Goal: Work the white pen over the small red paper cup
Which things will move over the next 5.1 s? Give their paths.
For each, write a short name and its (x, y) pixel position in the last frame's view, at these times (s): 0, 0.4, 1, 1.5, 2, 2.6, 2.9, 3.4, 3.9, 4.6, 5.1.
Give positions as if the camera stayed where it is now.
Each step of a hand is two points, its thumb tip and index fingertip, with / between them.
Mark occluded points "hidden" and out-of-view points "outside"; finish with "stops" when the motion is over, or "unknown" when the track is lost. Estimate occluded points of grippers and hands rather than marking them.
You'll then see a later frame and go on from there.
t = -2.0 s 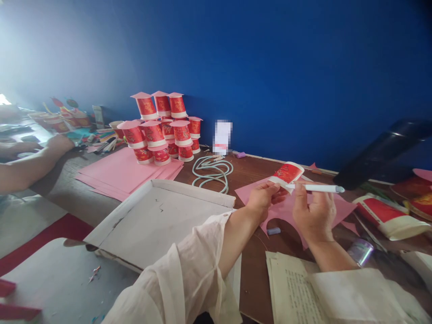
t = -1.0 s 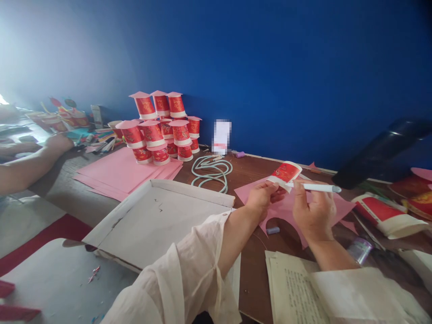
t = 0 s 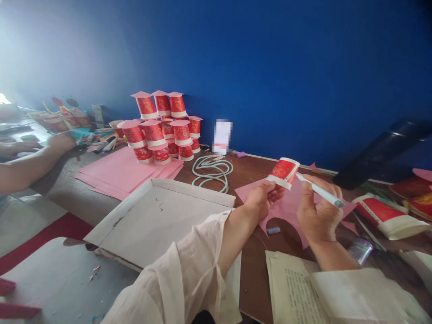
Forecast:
right hand: (305, 185)/(302, 178) (299, 186)/(297, 179) (295, 186)/(294, 181) (295, 186)/(294, 182) (296, 186)/(294, 182) (302, 184)/(300, 180) (297, 186)/(295, 181) (295, 186)/(294, 182) (297, 186)/(295, 182) (305, 186)/(302, 182) (300, 185)/(297, 181)

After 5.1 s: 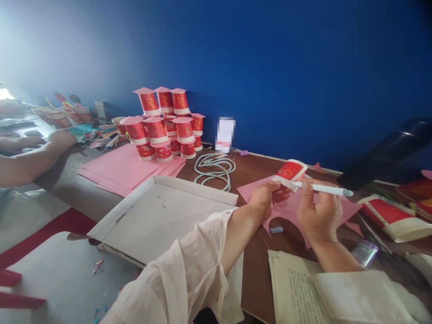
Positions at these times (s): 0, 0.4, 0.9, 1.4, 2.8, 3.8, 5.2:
white pen: (323, 189) (322, 188) (322, 187) (323, 188) (327, 192) (302, 186) (321, 190)
left hand: (279, 183)/(285, 183) (278, 183)/(283, 182) (278, 183)/(283, 182) (278, 184)/(285, 182) (277, 182)/(283, 181) (273, 179)/(276, 179) (287, 183)/(287, 185)
right hand: (305, 185)/(302, 181) (304, 185)/(301, 181) (302, 185)/(300, 182) (304, 185)/(302, 182) (312, 185)/(310, 177) (290, 189)/(294, 189) (305, 183)/(300, 180)

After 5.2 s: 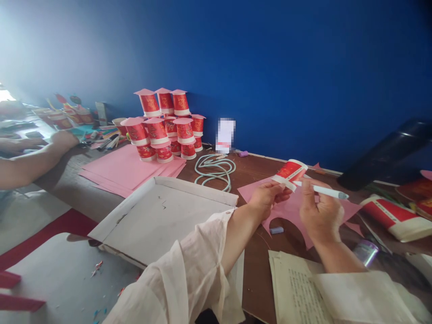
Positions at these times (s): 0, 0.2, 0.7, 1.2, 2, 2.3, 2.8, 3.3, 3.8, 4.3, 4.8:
white pen: (321, 190) (318, 190) (313, 191) (314, 191) (321, 193) (319, 193) (314, 192) stops

